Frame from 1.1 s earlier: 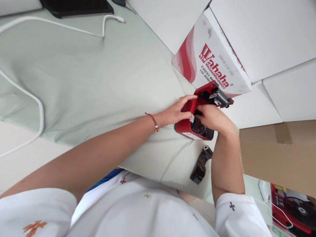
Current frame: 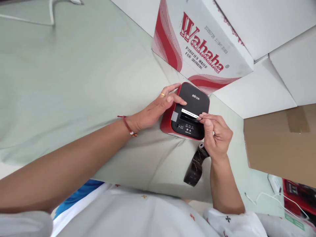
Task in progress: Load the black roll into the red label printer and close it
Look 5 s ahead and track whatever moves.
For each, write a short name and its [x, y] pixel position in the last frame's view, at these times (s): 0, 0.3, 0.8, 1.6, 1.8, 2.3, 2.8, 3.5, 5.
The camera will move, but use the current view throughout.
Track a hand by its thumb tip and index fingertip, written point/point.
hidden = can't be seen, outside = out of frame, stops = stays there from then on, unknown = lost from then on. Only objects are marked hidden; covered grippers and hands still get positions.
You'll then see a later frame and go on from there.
black marbled label roll: [190, 118] [190, 118] [187, 124] [190, 111] [194, 109] [189, 153] [182, 156] stops
black marbled label roll: [197, 161] [197, 161] [197, 161] [197, 161] [197, 161] [197, 161] [201, 163] [191, 119] [195, 130]
left hand: [174, 101]/[187, 106] [177, 118]/[184, 107] [178, 117]/[184, 88] [176, 117]/[185, 93] [176, 117]/[185, 93] [176, 116]/[184, 93] [176, 116]/[183, 93] [175, 116]/[185, 93] [175, 101]/[186, 106]
right hand: [206, 122]/[196, 124] [205, 122]/[196, 118] [195, 146]/[185, 137] [189, 112]/[186, 109] [194, 113]/[191, 106] [192, 155]/[191, 148] [203, 153]/[200, 148] [192, 111]/[192, 112] [208, 123]/[197, 120]

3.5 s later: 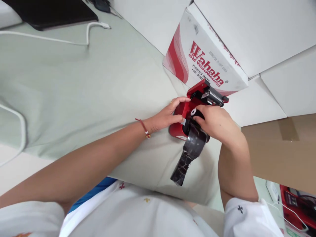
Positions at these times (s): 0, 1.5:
black marbled label roll: [197, 124] [200, 134]
left hand: [182, 121]/[192, 102] [186, 109]/[193, 113]
right hand: [197, 117]/[197, 118] [212, 128]/[201, 125]

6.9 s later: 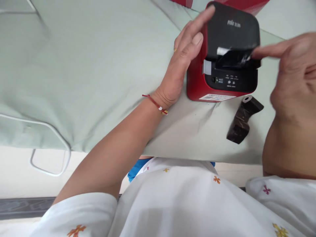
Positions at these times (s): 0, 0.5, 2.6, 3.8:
black marbled label roll: [235, 59] [237, 63] [218, 118] [217, 121]
black marbled label roll: [246, 115] [246, 115] [246, 115] [239, 62]

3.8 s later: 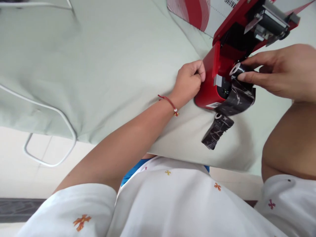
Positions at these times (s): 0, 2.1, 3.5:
black marbled label roll: [241, 80] [239, 92] [239, 92]
left hand: [196, 80]/[200, 81] [200, 67]/[202, 71] [219, 76]/[219, 48]
right hand: [236, 76]/[242, 66] [270, 76]/[252, 61] [242, 95]/[234, 86]

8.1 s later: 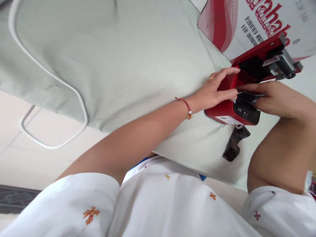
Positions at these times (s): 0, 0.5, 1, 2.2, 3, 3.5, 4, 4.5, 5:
black marbled label roll: [248, 98] [249, 103] [249, 103] [248, 110] [245, 99] [233, 117] [221, 134] [218, 138] [218, 138]
black marbled label roll: [236, 140] [236, 140] [236, 140] [236, 140] [236, 140] [236, 140] [236, 140] [239, 139] [286, 114]
left hand: [234, 94]/[242, 73] [235, 93]/[240, 73] [235, 83]/[238, 66] [233, 100]/[255, 62] [231, 97]/[243, 79] [233, 97]/[244, 81] [233, 97]/[242, 81] [233, 94]/[241, 79] [234, 89]/[240, 76]

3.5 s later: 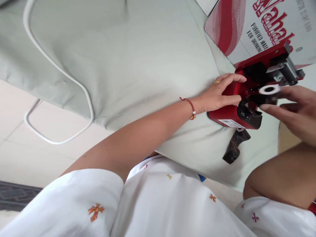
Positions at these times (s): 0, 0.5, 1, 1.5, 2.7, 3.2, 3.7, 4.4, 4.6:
black marbled label roll: [234, 120] [222, 136] [219, 140] stops
black marbled label roll: [237, 143] [237, 143] [239, 141] [288, 118] [248, 118] [250, 116] [252, 117] stops
left hand: [235, 100]/[247, 85] [236, 101]/[245, 85] [235, 97]/[244, 83] [236, 92]/[243, 80] [235, 94]/[244, 82] [235, 94]/[244, 81] [240, 79]/[240, 76] [243, 81]/[248, 91] [245, 80]/[244, 96]

